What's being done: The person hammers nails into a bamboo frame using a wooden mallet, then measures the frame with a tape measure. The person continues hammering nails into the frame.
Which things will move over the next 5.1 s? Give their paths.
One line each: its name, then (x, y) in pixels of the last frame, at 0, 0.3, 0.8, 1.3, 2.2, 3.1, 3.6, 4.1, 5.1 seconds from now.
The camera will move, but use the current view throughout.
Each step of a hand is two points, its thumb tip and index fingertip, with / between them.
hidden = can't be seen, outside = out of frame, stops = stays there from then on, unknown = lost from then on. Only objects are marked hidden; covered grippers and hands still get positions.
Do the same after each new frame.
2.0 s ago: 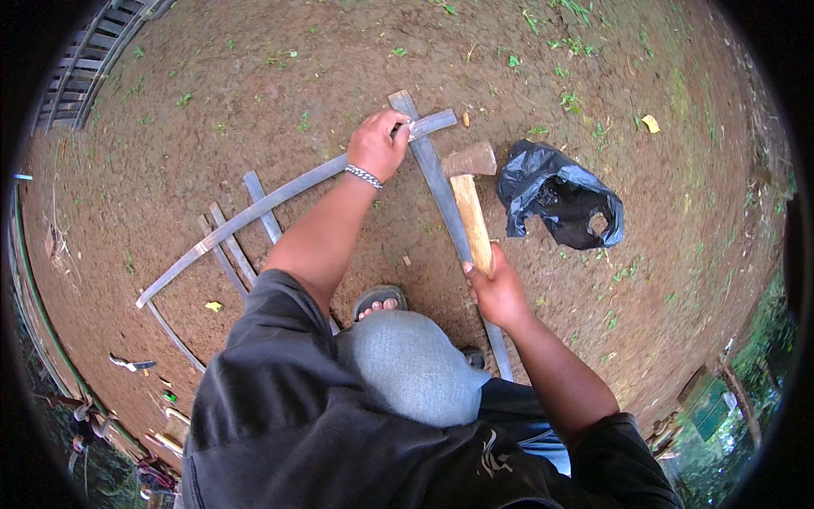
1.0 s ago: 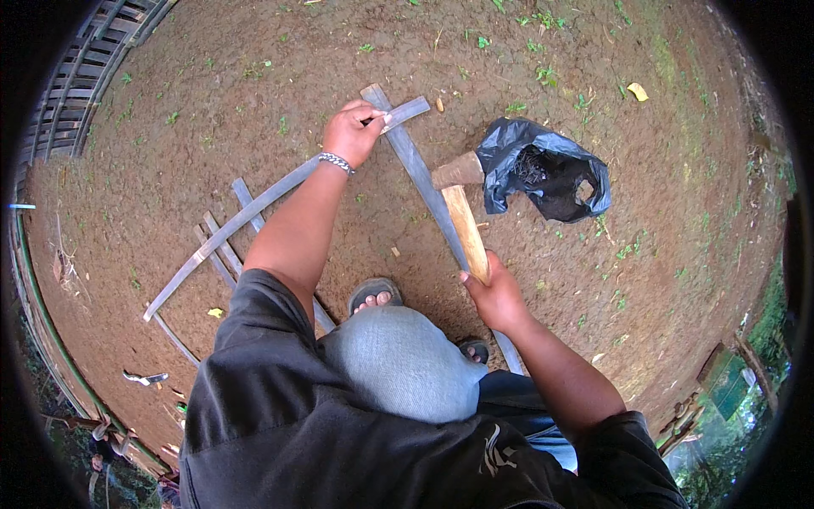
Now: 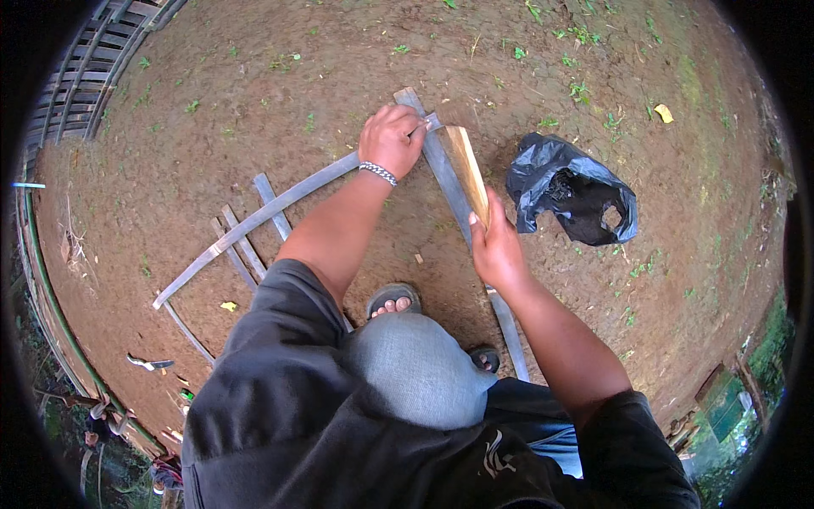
wooden-handled hatchet: (466, 160) (454, 160) (467, 151) (465, 148) (473, 150) (478, 144) (462, 155) (476, 177) (482, 141)
right hand: (473, 221)/(488, 189) (467, 220)/(479, 187) (471, 210)/(486, 177) (471, 208)/(485, 176) (478, 210)/(492, 180) (472, 203)/(485, 165) (466, 208)/(481, 177) (462, 222)/(478, 194) (540, 123)/(535, 119)

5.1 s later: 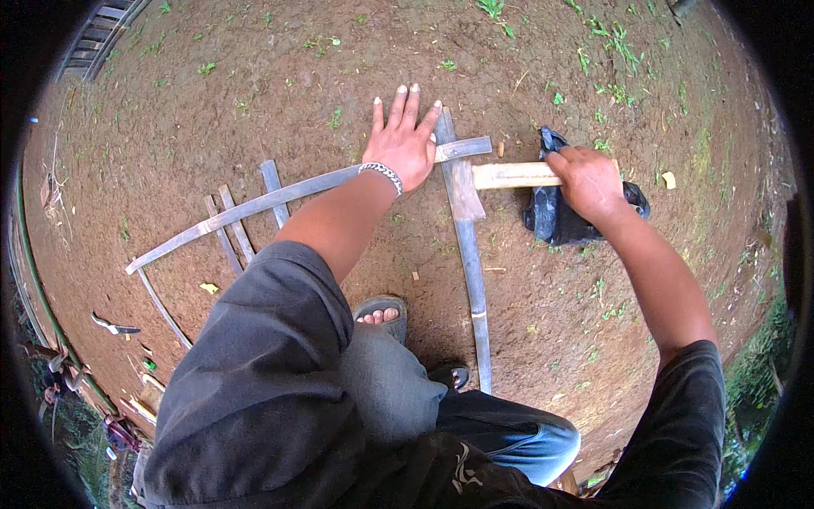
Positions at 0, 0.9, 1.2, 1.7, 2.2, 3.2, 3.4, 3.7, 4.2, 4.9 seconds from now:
wooden-handled hatchet: (502, 176) (500, 199) (486, 196) (471, 187) (494, 184) (469, 196) (487, 186) (504, 218) (512, 311) (495, 319)
long bamboo crosspiece: (287, 195) (287, 193) (285, 196) (288, 193) (289, 194) (289, 193) (287, 192) (276, 196) (268, 194) (268, 197)
wide gray bamboo slat: (471, 261) (471, 261) (471, 261) (471, 261) (471, 261) (471, 261) (471, 261) (471, 261) (487, 290) (492, 292)
left hand: (429, 138)/(435, 102) (428, 136)/(434, 101) (421, 138)/(427, 103) (424, 136)/(430, 100) (420, 131)/(427, 95) (418, 135)/(424, 100) (420, 133)/(426, 98) (419, 129)/(421, 91) (445, 126)/(424, 127) (457, 120)/(455, 129)
right hand: (562, 173)/(558, 168) (555, 165)/(549, 160) (541, 225)/(536, 211) (455, 241)/(466, 227) (466, 233)/(481, 219) (451, 236)/(469, 219) (449, 226)/(464, 215) (492, 269)/(504, 257) (493, 355)/(497, 353) (479, 366)/(482, 357)

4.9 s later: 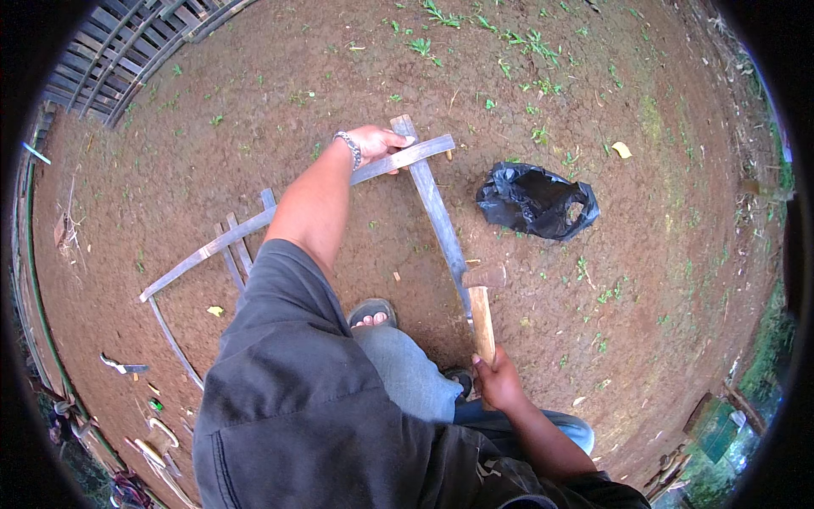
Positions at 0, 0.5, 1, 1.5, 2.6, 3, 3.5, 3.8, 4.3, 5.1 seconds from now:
wooden-handled hatchet: (481, 310) (477, 312) (476, 302) (475, 301) (475, 298) (477, 291) (477, 288) (482, 288) (478, 289) (471, 283)
left hand: (410, 140)/(412, 150) (407, 148)/(406, 158) (398, 150)/(396, 153) (398, 150)/(394, 150) (368, 188)/(365, 172) (360, 195)/(354, 177) (343, 199)/(341, 183) (333, 199)/(334, 186) (333, 199)/(332, 186) (316, 214)/(318, 196)
right hand: (473, 358)/(477, 352) (471, 360)/(475, 356) (471, 350)/(476, 346) (469, 346)/(475, 345) (470, 342)/(474, 338) (472, 332)/(478, 331) (475, 330)/(480, 325) (482, 329)/(488, 324) (479, 330)/(485, 326) (474, 321)/(480, 315)

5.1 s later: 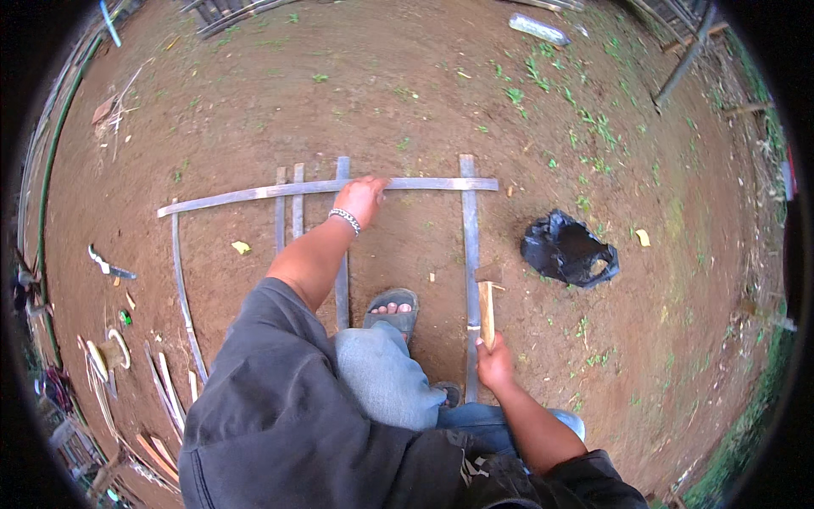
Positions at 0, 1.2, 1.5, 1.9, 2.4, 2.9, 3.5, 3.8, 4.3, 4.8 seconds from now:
wooden-handled hatchet: (487, 308) (521, 269) (521, 273) (519, 274) (517, 275) (509, 275) (512, 275) (484, 267) (509, 327) (549, 449)
narrow bamboo slat: (280, 235) (258, 295) (264, 294) (275, 298) (279, 291) (283, 270) (289, 261) (262, 373) stops
left hand: (379, 197)/(387, 183) (304, 305)/(289, 295) (295, 307)/(283, 297) (301, 315)/(291, 300) (300, 316)/(286, 305) (307, 311)/(294, 305) (302, 297)/(294, 286) (329, 287)/(323, 277) (300, 493)/(291, 467) outside
right hand: (480, 342)/(486, 339) (509, 306)/(528, 296) (508, 309)/(527, 299) (505, 310)/(526, 298) (500, 315)/(524, 302) (493, 323)/(516, 307) (493, 312)/(510, 306) (469, 304)/(485, 298) (533, 381)/(546, 360) (559, 488)/(572, 468)

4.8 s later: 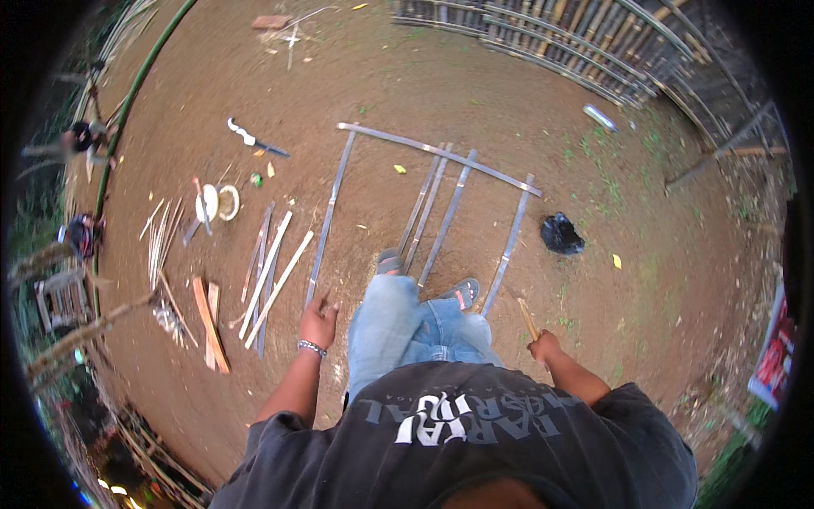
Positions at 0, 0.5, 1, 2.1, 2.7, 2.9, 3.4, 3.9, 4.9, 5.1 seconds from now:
wooden-handled hatchet: (528, 318) (477, 283) (311, 190) (329, 209) (280, 221) (301, 223) (368, 172) (377, 183) stops
left hand: (335, 310)/(329, 299) (164, 418)/(185, 427) (36, 340)/(48, 359) (231, 220)/(237, 219) (199, 204)/(203, 205) (200, 200)/(206, 203) (264, 138)/(265, 140) (308, 185)/(308, 185) (354, 137)/(357, 124) (353, 137)/(356, 124)
right hand: (528, 346)/(536, 339) (475, 320)/(482, 323) (326, 238)/(339, 231) (336, 232)/(342, 231) (254, 253)/(269, 254) (279, 254)/(297, 255) (381, 190)/(386, 183) (389, 199)/(393, 192) (367, 196)/(378, 186) (365, 197)/(375, 187)

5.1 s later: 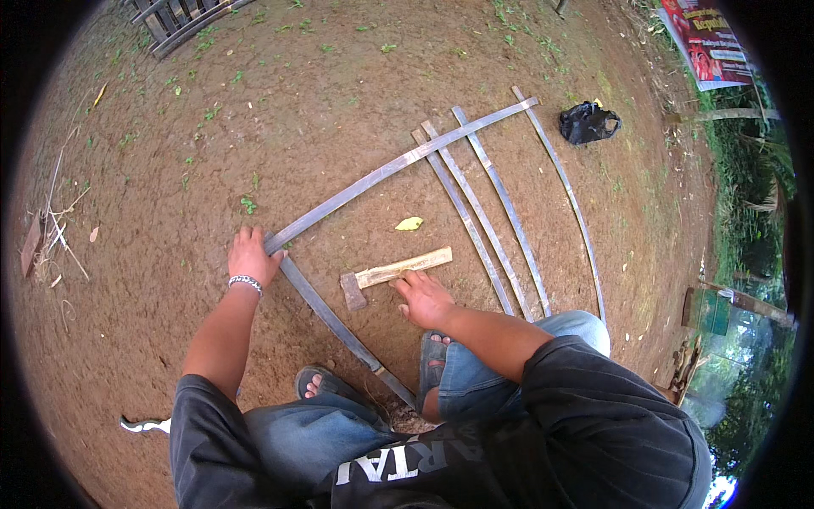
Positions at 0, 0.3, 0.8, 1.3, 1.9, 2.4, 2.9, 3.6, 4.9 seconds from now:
left hand: (280, 255)/(259, 233) (282, 250)/(259, 231) (279, 250)/(258, 231) (281, 250)/(258, 229) (278, 251)/(258, 230) (277, 250)/(259, 232) (277, 256)/(253, 237) (277, 258)/(253, 240) (251, 273)/(245, 254)

